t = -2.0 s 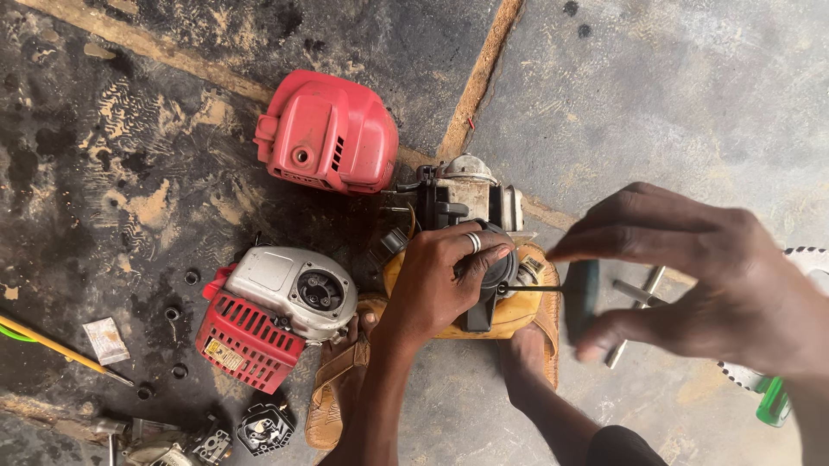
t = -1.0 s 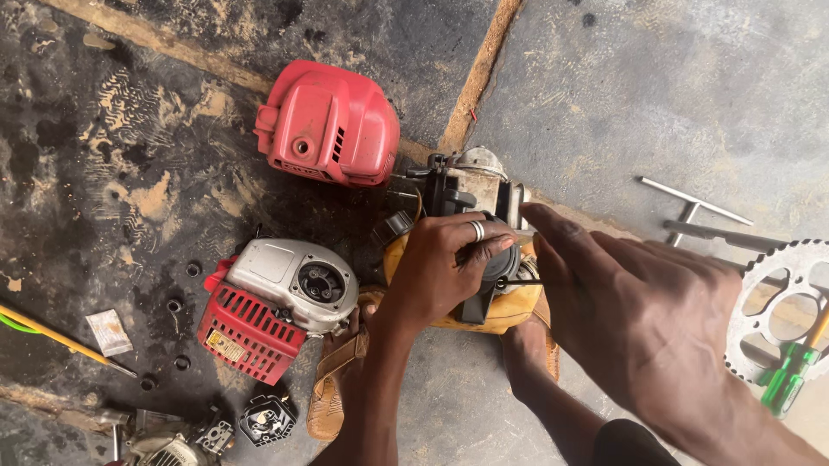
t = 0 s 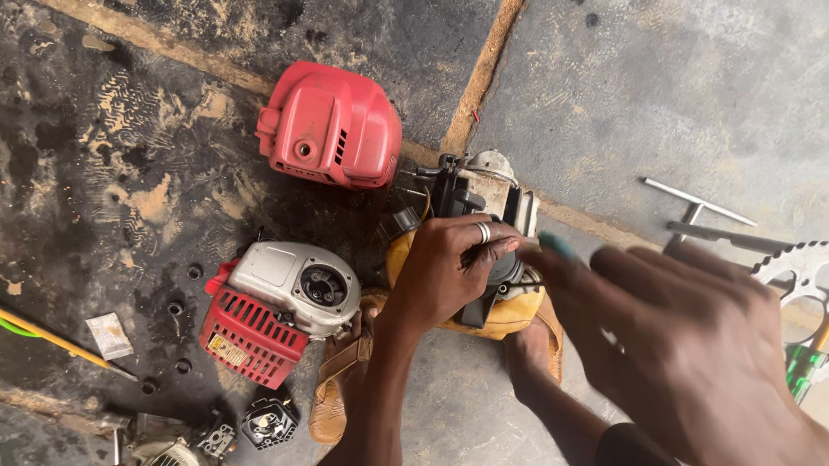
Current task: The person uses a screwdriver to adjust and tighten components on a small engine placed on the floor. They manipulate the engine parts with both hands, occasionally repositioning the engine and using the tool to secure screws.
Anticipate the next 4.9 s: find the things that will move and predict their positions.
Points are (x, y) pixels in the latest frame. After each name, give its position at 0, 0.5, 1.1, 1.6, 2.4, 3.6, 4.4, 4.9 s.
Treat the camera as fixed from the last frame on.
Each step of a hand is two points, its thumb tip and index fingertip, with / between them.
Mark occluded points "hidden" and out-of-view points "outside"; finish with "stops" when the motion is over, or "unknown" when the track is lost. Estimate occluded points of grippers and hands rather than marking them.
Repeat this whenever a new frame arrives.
teal T-handle screwdriver: (554, 249) hidden hidden hidden (448, 388) (669, 222) (651, 178) (552, 218)
small engine with yellow fuel tank: (471, 250) (468, 256) (475, 242) (454, 245) (471, 238) (501, 232) stops
left hand: (507, 247)/(520, 233) (508, 243)/(517, 230) (514, 220)/(519, 207) (493, 216)/(500, 200) (496, 206)/(475, 215) (500, 266)/(498, 248) (500, 273)/(488, 264) (485, 275)/(485, 260)
right hand: (532, 345)/(539, 261) (494, 299)/(494, 276) (508, 312)/(513, 296) (490, 316)/(496, 306) (472, 433)/(476, 415) (671, 229)/(676, 185) (647, 201)/(668, 164) (555, 242)/(569, 212)

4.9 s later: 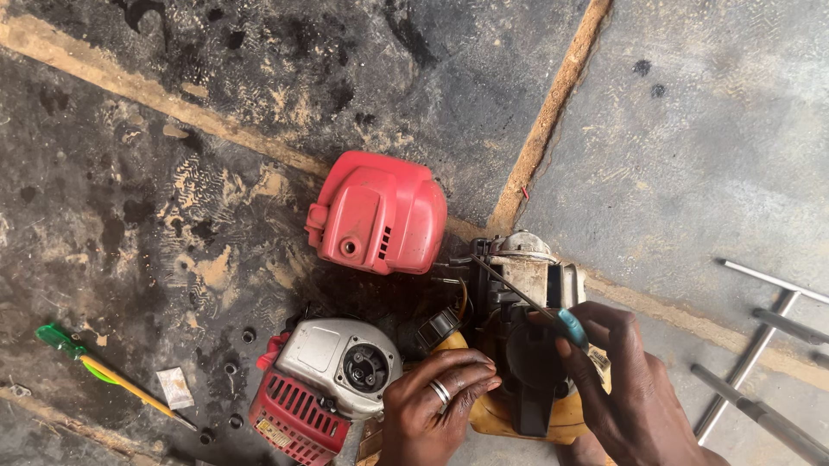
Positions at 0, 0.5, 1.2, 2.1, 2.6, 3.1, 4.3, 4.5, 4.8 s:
teal T-handle screwdriver: (565, 324) (562, 325) (557, 324) (627, 351) (542, 339) (559, 364) (585, 358) (562, 350) (558, 323)
left hand: (491, 382)/(490, 369) (517, 391)/(503, 378) (490, 397)/(510, 377) (500, 385)/(495, 366) (501, 382)/(498, 364) (542, 379)/(533, 362) (525, 375)/(550, 361) (522, 365)/(554, 353) (552, 359)/(534, 352)
right hand: (567, 351)/(584, 320) (567, 350)/(585, 318) (562, 355)/(576, 319) (633, 364)/(634, 334) (568, 374)/(554, 328) (595, 395)/(606, 341) (609, 316)/(592, 253) (586, 396)/(535, 331) (594, 367)/(609, 324)

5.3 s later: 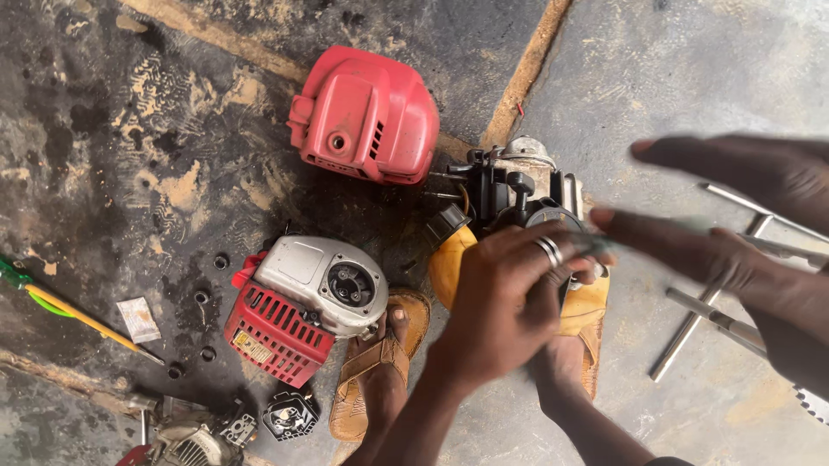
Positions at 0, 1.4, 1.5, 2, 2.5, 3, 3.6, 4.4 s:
teal T-handle screwdriver: (589, 242) (616, 239) (614, 235) (606, 256) (600, 193) (594, 183) (589, 220) (615, 207)
left hand: (552, 266)/(597, 245) (584, 263)/(571, 247) (566, 249)/(578, 236) (557, 239)/(586, 236) (559, 235)/(566, 227) (557, 246)/(554, 214) (538, 252)/(576, 224) (398, 246)/(400, 233)
right hand: (648, 251)/(626, 191) (647, 231)/(661, 257) (659, 215)/(651, 182) (633, 285)/(598, 232) (703, 258)/(633, 168) (691, 261)/(637, 186) (655, 287)/(589, 201) (635, 182)/(592, 137)

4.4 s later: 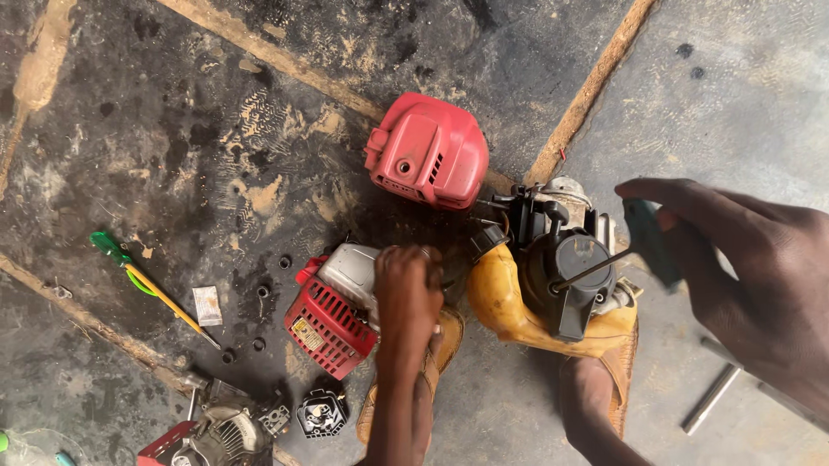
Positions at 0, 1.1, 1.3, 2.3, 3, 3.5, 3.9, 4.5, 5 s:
teal T-handle screwdriver: (640, 243) (634, 248) (637, 249) hidden (672, 205) (626, 213) (692, 218) (628, 241) (622, 253)
small engine with yellow fuel tank: (552, 269) (552, 269) (552, 269) (559, 255) (575, 235) (563, 263) (602, 274) (560, 281) (551, 294)
left hand: (432, 270)/(436, 258) (446, 265)/(460, 250) (502, 284)/(518, 277) (611, 301)/(573, 224) (567, 256)/(554, 210) (536, 233)/(533, 207) (565, 270)/(584, 244) (583, 307)/(580, 292) (568, 328)/(593, 309)
right hand: (657, 223)/(622, 185) (604, 272)/(595, 208) (610, 258)/(599, 190) (602, 240)/(586, 195) (639, 245)/(629, 206) (604, 215)/(590, 201) (660, 214)/(654, 199) (609, 237)/(603, 218) (605, 253)/(594, 232)

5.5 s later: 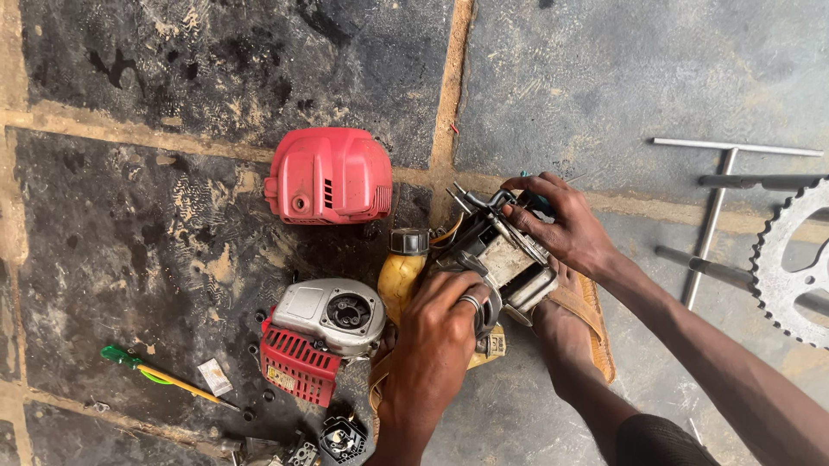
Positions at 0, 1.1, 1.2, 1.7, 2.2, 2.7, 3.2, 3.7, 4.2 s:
teal T-handle screwdriver: (536, 203) (531, 208) (529, 209) (529, 209) (550, 226) (500, 266) (481, 274) (468, 324) (475, 315)
small engine with yellow fuel tank: (469, 274) (463, 278) (464, 278) (461, 271) (458, 268) (452, 268) (447, 268) stops
left hand: (466, 312)/(483, 285) (473, 298)/(481, 286) (475, 299)/(481, 288) (490, 301)/(474, 279) (483, 293)/(470, 276) (483, 293)/(473, 274) (480, 291)/(470, 273) (479, 304)/(465, 275) (474, 297)/(466, 272)
right hand: (505, 212)/(504, 189) (501, 218)/(500, 195) (501, 218)/(500, 196) (504, 213)/(500, 196) (608, 207)/(569, 196) (533, 263)/(504, 259) (511, 269)/(485, 253) (489, 374)/(439, 315) (472, 367)/(453, 297)

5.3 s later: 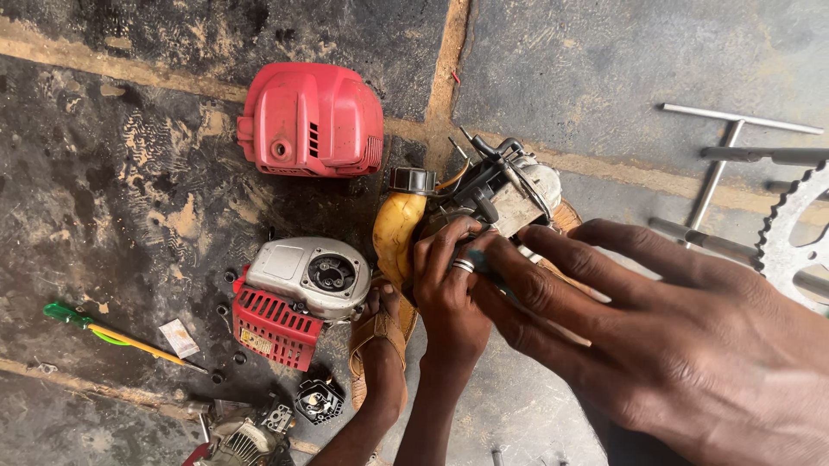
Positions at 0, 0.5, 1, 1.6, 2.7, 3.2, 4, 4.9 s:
teal T-handle screwdriver: (482, 263) (538, 248) (530, 259) (545, 221) (570, 169) (566, 249) (588, 241) (578, 214)
small engine with yellow fuel tank: (466, 223) (457, 248) (455, 237) (461, 228) (463, 208) (463, 209) (475, 209) (484, 215)
left hand: (500, 259)/(492, 229) (494, 250)/(487, 232) (503, 239)/(493, 225) (516, 231)/(503, 216) (521, 209)/(506, 199) (525, 221)/(515, 207) (538, 216)/(523, 198) (543, 212)/(526, 192)
right hand: (556, 327)/(501, 299) (599, 266)/(590, 254) (534, 247)/(586, 225) (570, 243)/(603, 215) outside (618, 289)/(590, 226) (669, 248)/(568, 230) (646, 189)/(615, 151)

